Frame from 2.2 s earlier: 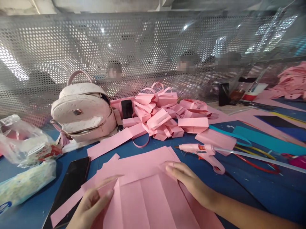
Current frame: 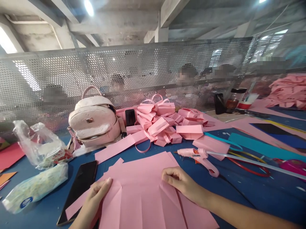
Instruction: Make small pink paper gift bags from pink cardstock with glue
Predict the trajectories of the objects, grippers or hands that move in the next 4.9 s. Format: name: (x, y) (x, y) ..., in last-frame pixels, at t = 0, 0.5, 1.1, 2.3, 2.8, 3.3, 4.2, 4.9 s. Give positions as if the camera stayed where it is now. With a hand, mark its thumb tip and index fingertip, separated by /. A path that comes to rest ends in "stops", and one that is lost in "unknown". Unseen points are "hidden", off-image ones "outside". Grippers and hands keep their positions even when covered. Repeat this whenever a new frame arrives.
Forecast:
creased pink cardstock sheet: (140, 205) (135, 204) (134, 219) (130, 209) (135, 206) (141, 220) (147, 206) (146, 190)
left hand: (111, 179)/(110, 195) (113, 183)/(114, 173) (129, 168)/(127, 153) (143, 163)/(139, 155) (124, 180)/(119, 173) (117, 162)/(106, 167) (125, 162)/(125, 153) (127, 179)/(116, 189)
right hand: (161, 173)/(172, 183) (162, 182)/(174, 192) (158, 174)/(150, 158) (151, 174)/(155, 173) (171, 183)/(169, 187) outside (165, 178)/(178, 180) unknown

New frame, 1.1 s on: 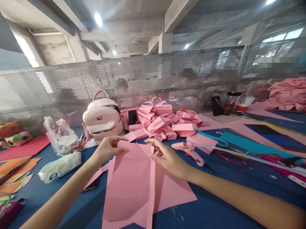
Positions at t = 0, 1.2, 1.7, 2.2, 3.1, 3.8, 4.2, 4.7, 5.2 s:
creased pink cardstock sheet: (131, 181) (129, 176) (133, 173) (136, 182) (142, 178) (142, 170) (144, 175) (144, 178) (144, 194)
left hand: (129, 150)/(128, 141) (139, 146)/(137, 142) (125, 158)/(122, 155) (121, 147)/(113, 151) (126, 147)/(127, 142) (128, 161)/(120, 169) (128, 164)/(122, 169) (130, 170)/(127, 172) (122, 178)/(134, 181)
right hand: (149, 154)/(145, 144) (145, 156)/(148, 154) (157, 157)/(156, 161) (173, 192)/(163, 198) (156, 160)/(167, 163) unknown

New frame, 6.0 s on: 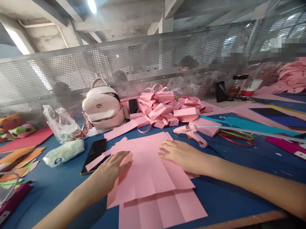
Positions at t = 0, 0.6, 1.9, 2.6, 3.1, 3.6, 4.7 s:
creased pink cardstock sheet: (149, 186) (147, 188) (172, 210) (153, 204) (159, 181) (156, 181) (146, 190)
left hand: (109, 174)/(133, 162) (132, 165)/(134, 161) (142, 165)/(138, 171) (119, 158)/(112, 167) (137, 146)/(127, 153) unknown
right hand: (170, 155)/(159, 157) (163, 157)/(164, 156) (160, 163)/(159, 167) (188, 163)/(197, 166) (171, 213)/(141, 178) (160, 139)/(169, 150) (156, 161)/(154, 163)

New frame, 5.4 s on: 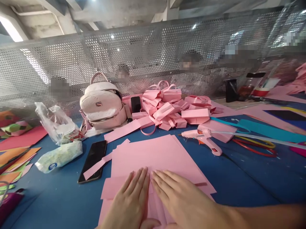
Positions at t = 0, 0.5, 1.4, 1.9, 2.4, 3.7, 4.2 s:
creased pink cardstock sheet: (151, 204) (154, 202) (156, 208) (143, 185) (152, 172) (163, 178) (163, 189)
left hand: (160, 217)/(153, 175) (129, 219)/(127, 177) (144, 173)/(149, 166) (130, 157)/(124, 160) (138, 150)/(135, 151) (154, 165)/(147, 177) (149, 163)/(144, 170)
right hand: (154, 226)/(153, 183) (184, 204)/(174, 164) (165, 156)/(166, 163) (183, 157)/(177, 129) (171, 151)/(166, 147) (170, 161)/(161, 158) (159, 168)/(153, 166)

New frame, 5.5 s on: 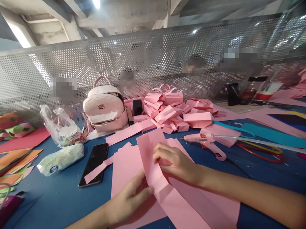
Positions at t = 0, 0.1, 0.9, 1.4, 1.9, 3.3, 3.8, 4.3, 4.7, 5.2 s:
creased pink cardstock sheet: (165, 188) (165, 187) (160, 177) (155, 181) (156, 179) (154, 171) stops
left hand: (156, 184)/(160, 165) (155, 183)/(159, 164) (144, 160)/(150, 154) (145, 161)/(152, 154) (138, 172)/(140, 160) (144, 170)/(147, 155) (143, 168)/(146, 151) (146, 170)/(149, 153) (147, 174)/(152, 158) (145, 169)/(150, 157)
right hand: (155, 162)/(156, 166) (156, 163)/(158, 167) (154, 156)/(156, 160) (155, 175)/(167, 174) (157, 175)/(165, 179) (149, 176)/(149, 182) (150, 177)/(144, 177) (149, 171)/(156, 181) (147, 171)/(152, 183) (148, 168)/(150, 179)

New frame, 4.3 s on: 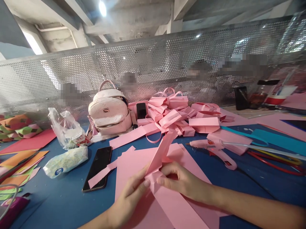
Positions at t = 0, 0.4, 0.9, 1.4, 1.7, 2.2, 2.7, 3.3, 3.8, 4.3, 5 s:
creased pink cardstock sheet: (159, 181) (159, 181) (158, 180) (158, 180) (159, 180) (161, 194) outside (167, 201) (164, 197) (173, 204) (175, 199)
left hand: (151, 178)/(154, 160) (153, 182)/(157, 165) (150, 177)/(154, 164) (151, 176)/(155, 161) (152, 181)/(156, 164) (158, 217)/(151, 166) (160, 216)/(162, 199) (156, 213)/(155, 225) outside (167, 196)/(168, 208) (175, 191)/(176, 195)
right hand: (155, 179)/(162, 190) (153, 179)/(158, 192) (154, 176)/(156, 188) (155, 174)/(164, 190) (154, 178)/(157, 189) (159, 195)/(162, 199) outside/(188, 217) (183, 219)/(185, 218) (186, 213)/(185, 209) (179, 208)/(182, 211) outside/(176, 209)

